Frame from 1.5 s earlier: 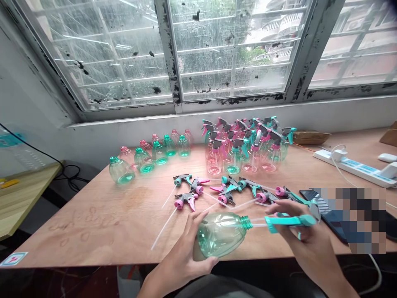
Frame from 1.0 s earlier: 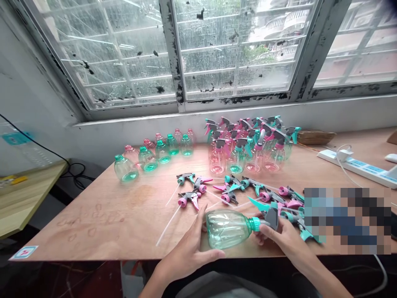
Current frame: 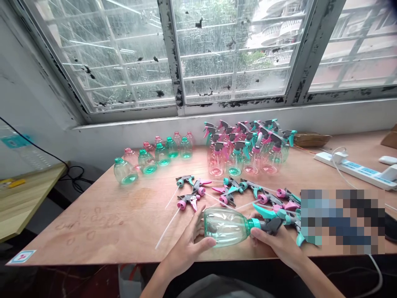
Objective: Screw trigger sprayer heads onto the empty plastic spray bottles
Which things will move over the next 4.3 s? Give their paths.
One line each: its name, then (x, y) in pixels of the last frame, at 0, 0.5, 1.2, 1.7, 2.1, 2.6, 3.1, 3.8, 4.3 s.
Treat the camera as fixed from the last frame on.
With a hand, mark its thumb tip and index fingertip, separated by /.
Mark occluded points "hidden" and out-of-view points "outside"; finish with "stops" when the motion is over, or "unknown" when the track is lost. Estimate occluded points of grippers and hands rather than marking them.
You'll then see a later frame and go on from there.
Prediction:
left hand: (215, 238)/(208, 205) (216, 243)/(207, 204) (219, 248)/(206, 203) (221, 252)/(206, 205) (218, 255)/(202, 205) (218, 252)/(200, 202) (216, 252)/(202, 204) stops
right hand: (251, 227)/(252, 235) (251, 224)/(254, 237) (249, 229)/(253, 244) (247, 231)/(253, 246) (248, 230)/(251, 242) (248, 228)/(250, 241) (249, 224)/(251, 236) (251, 222)/(256, 235) (251, 221)/(258, 236)

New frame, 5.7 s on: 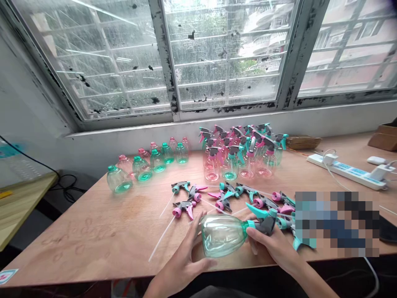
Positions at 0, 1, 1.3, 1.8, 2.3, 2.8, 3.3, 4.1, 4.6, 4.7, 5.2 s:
right hand: (246, 228)/(249, 239) (249, 228)/(253, 239) (248, 227)/(255, 242) (248, 227)/(255, 242) (248, 228)/(249, 236) (248, 229)/(257, 246) (249, 228)/(248, 230) (247, 229)/(250, 238) (248, 230)/(251, 242) (248, 229)/(251, 240) (247, 230)/(254, 248)

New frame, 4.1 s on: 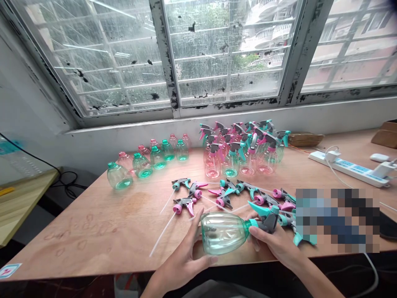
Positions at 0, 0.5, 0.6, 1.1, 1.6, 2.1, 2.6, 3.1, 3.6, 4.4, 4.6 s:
right hand: (248, 226)/(250, 235) (248, 226)/(252, 238) (248, 226)/(252, 237) (248, 226)/(254, 244) (247, 229)/(256, 245) (248, 228)/(256, 246) (248, 228)/(256, 246) (249, 227)/(251, 237) (249, 225)/(256, 242) stops

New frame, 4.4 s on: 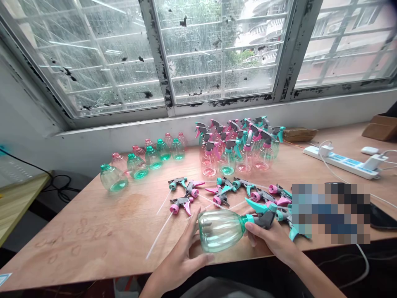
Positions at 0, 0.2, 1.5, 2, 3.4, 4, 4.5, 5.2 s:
right hand: (244, 223)/(252, 241) (245, 223)/(253, 241) (244, 223)/(252, 240) (245, 221)/(250, 235) (246, 220)/(252, 237) (245, 222)/(248, 231) (245, 221)/(250, 235) (245, 221)/(253, 237)

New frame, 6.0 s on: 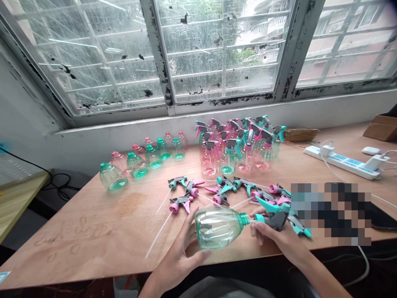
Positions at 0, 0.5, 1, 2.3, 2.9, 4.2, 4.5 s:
translucent green plastic bottle: (218, 228) (214, 221) (217, 225) (196, 208) (195, 208) (224, 240) (224, 239)
teal and gray trigger sprayer head: (273, 217) (321, 210) (375, 202) (288, 215) (287, 214) (272, 231) (271, 232)
left hand: (209, 251)/(198, 208) (206, 240)/(191, 202) (208, 241)/(193, 202) (186, 218)/(186, 205) (186, 219)/(188, 206) (214, 264)/(207, 214) (217, 260)/(211, 214)

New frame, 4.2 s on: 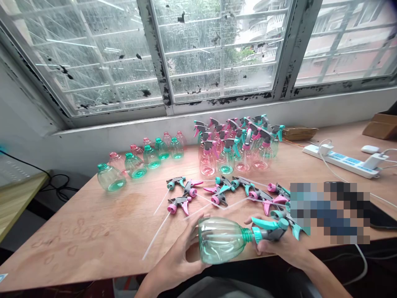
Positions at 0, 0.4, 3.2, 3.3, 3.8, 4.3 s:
right hand: (253, 245)/(247, 230) (249, 241)/(249, 229) (252, 232)/(260, 245) (252, 232)/(259, 244) (250, 237)/(251, 231) (249, 244)/(249, 233)

